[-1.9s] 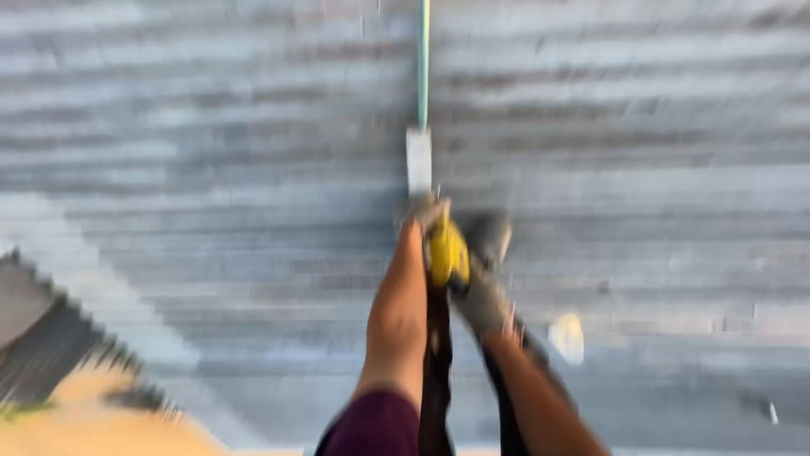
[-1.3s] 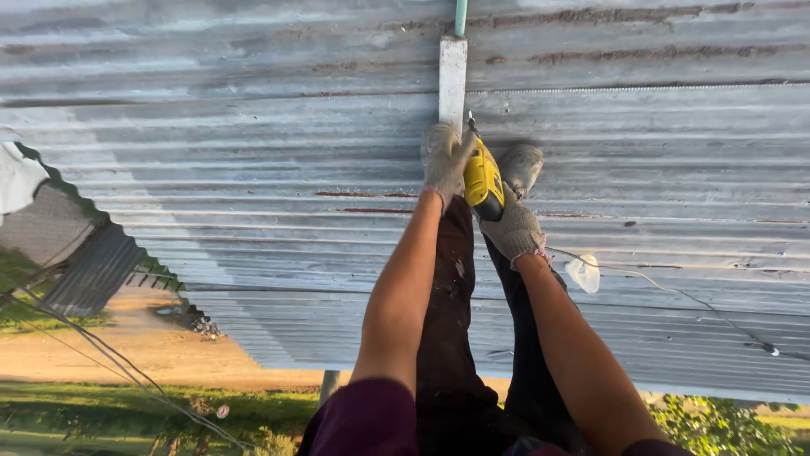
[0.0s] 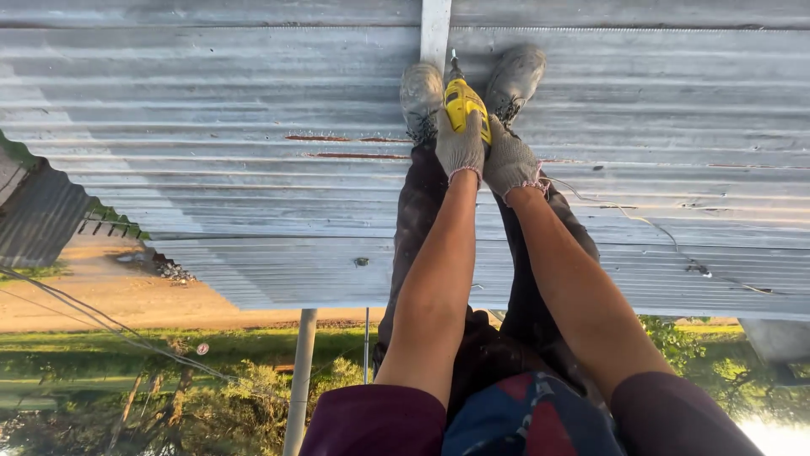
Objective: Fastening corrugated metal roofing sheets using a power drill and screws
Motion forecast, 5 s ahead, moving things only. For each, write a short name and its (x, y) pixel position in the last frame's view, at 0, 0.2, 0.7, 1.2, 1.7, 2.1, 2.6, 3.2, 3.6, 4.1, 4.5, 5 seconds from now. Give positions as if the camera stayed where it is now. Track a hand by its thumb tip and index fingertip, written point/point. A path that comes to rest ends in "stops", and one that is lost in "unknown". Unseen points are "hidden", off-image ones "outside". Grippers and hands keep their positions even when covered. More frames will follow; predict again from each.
yellow corded power drill: (464, 106) (466, 104) (466, 100) (464, 102) (462, 102) (464, 99) (464, 99) (464, 102) (462, 101) (464, 88) (465, 93) (462, 97)
left hand: (474, 106)/(441, 106) (475, 102)/(443, 105) (474, 97)/(443, 101) (473, 99)/(441, 104) (470, 98)/(440, 105) (473, 95)/(441, 101) (472, 97)/(442, 100) (471, 102)/(443, 106) (470, 98)/(440, 103) (465, 93)/(456, 90) (470, 90)/(442, 92) (473, 92)/(440, 98)
right hand: (476, 145)/(487, 119) (480, 144)/(490, 117) (480, 142)/(494, 111) (475, 139)/(488, 112) (471, 139)/(487, 112) (473, 137)/(488, 112) (468, 134)/(483, 111) (472, 143)/(490, 118) (463, 125)/(484, 109) (472, 131)/(486, 106) (464, 132)/(486, 109) (471, 99)/(484, 122)

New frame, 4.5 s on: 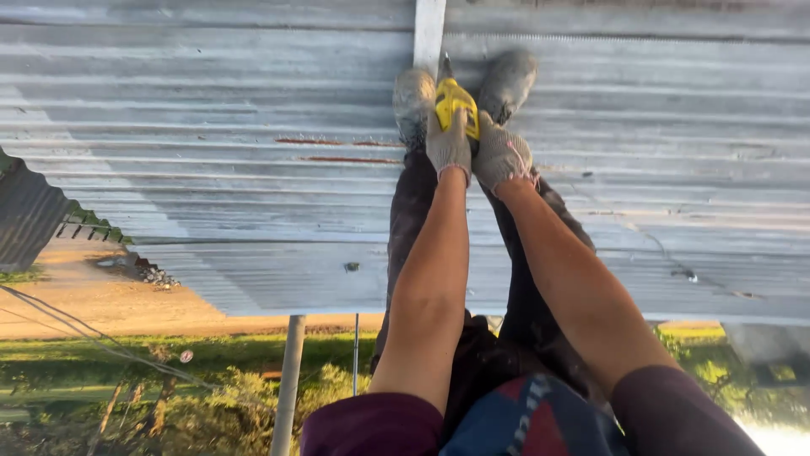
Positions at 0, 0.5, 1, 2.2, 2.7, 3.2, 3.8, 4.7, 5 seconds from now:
left hand: (460, 102)/(432, 104) (463, 104)/(431, 109) (455, 107)/(429, 113) (460, 106)/(434, 110) (458, 102)/(434, 108) (458, 110)/(453, 115) (454, 113)/(449, 113) (456, 107)/(431, 110) (462, 107)/(434, 108)
right hand: (455, 144)/(476, 121) (461, 111)/(474, 133) (455, 149)/(474, 119) (466, 150)/(482, 120) (467, 138)/(481, 115) (474, 151)/(482, 131) (468, 149)/(478, 129) (461, 134)/(477, 127) (455, 158)/(473, 137)

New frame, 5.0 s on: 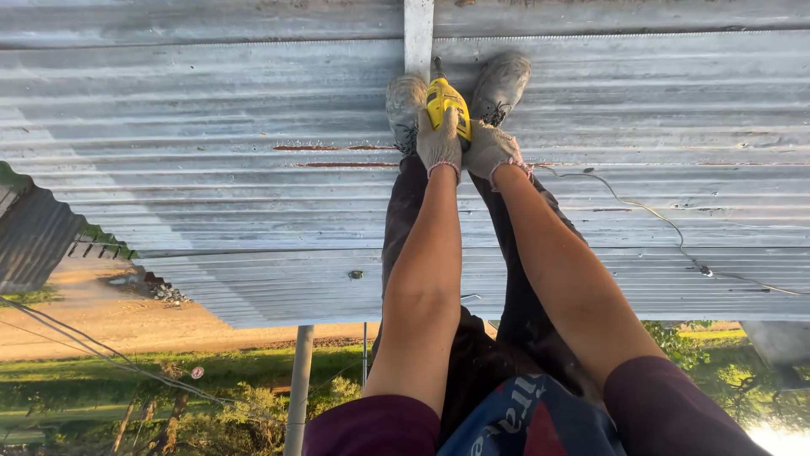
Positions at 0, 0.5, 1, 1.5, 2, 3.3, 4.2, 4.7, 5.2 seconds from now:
yellow corded power drill: (447, 105) (445, 110) (442, 106) (440, 103) (440, 103) (446, 117) (440, 137) (451, 243) (442, 316)
small silver roofing screw: hidden hidden hidden hidden hidden hidden hidden (420, 148) (400, 220)
left hand: (451, 101)/(424, 105) (449, 103)/(420, 104) (448, 111)/(428, 107) (449, 108)/(428, 104) (448, 112)/(418, 100) (447, 95)/(414, 97) (425, 65)/(429, 82) (428, 160)/(430, 162) (414, 230)/(418, 232)
right hand: (446, 153)/(464, 132) (445, 162)/(458, 140) (451, 152)/(462, 119) (451, 139)/(454, 120) (456, 137)/(455, 116) (442, 162)/(459, 128) (452, 186)/(462, 143) (473, 288)/(477, 247) (458, 361)/(468, 315)

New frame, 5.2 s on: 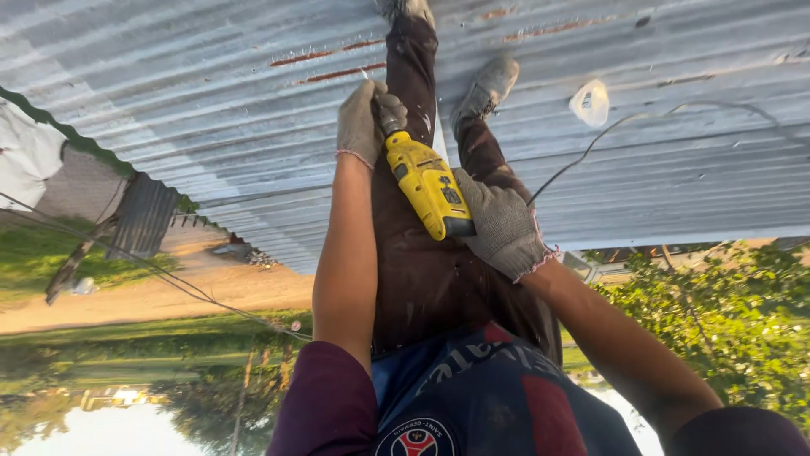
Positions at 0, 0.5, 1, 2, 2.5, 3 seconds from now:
yellow corded power drill: (427, 184) (433, 222) (436, 235) (450, 192) (427, 148) (424, 182)
small silver roofing screw: (366, 76) (369, 97) (386, 112) (429, 100) (421, 96) (414, 92)
left hand: (383, 86)/(391, 91) (387, 110)/(391, 113) (407, 122)/(411, 128) (447, 110)/(443, 123) (441, 95)/(429, 77) (430, 122)/(423, 114)
right hand: (448, 232)/(454, 177) (456, 268)/(468, 220) (457, 280)/(470, 242) (460, 228)/(468, 190) (432, 189)/(448, 153) (429, 231)/(446, 196)

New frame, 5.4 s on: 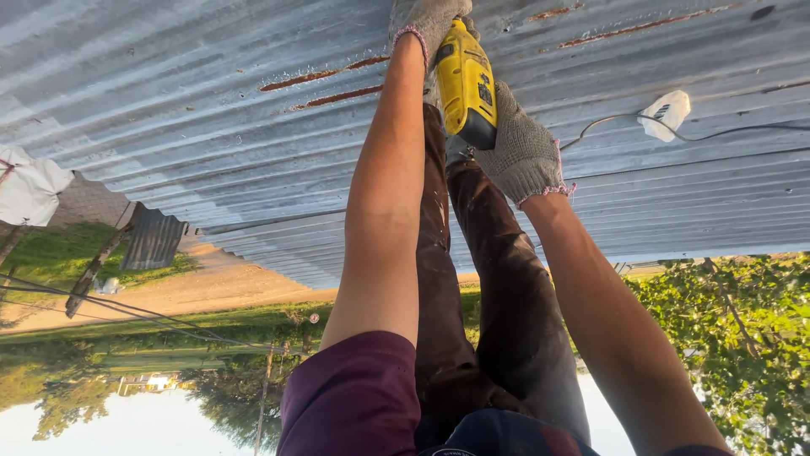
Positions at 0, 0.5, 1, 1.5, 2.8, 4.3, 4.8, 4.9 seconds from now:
yellow corded power drill: (466, 84) (465, 88) (470, 82) (460, 64) (466, 54) stops
right hand: (472, 139)/(492, 85) (468, 143)/(487, 90) (478, 129)/(486, 92) (472, 132)/(488, 84) (483, 115)/(497, 92) (480, 114)/(499, 66) stops

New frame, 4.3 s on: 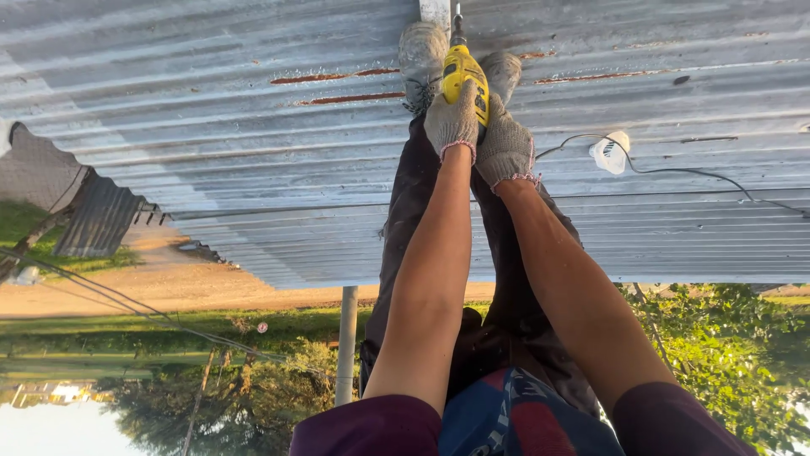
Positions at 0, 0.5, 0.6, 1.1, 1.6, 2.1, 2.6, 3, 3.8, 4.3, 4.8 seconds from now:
right hand: (471, 131)/(488, 96) (471, 130)/(486, 97) (469, 130)/(486, 96) (474, 121)/(485, 83) (475, 123)/(499, 64) (475, 119)/(487, 88) (473, 120)/(483, 93) (473, 120)/(483, 96) (478, 118)/(497, 75) (466, 115)/(475, 81) (471, 124)/(484, 101)

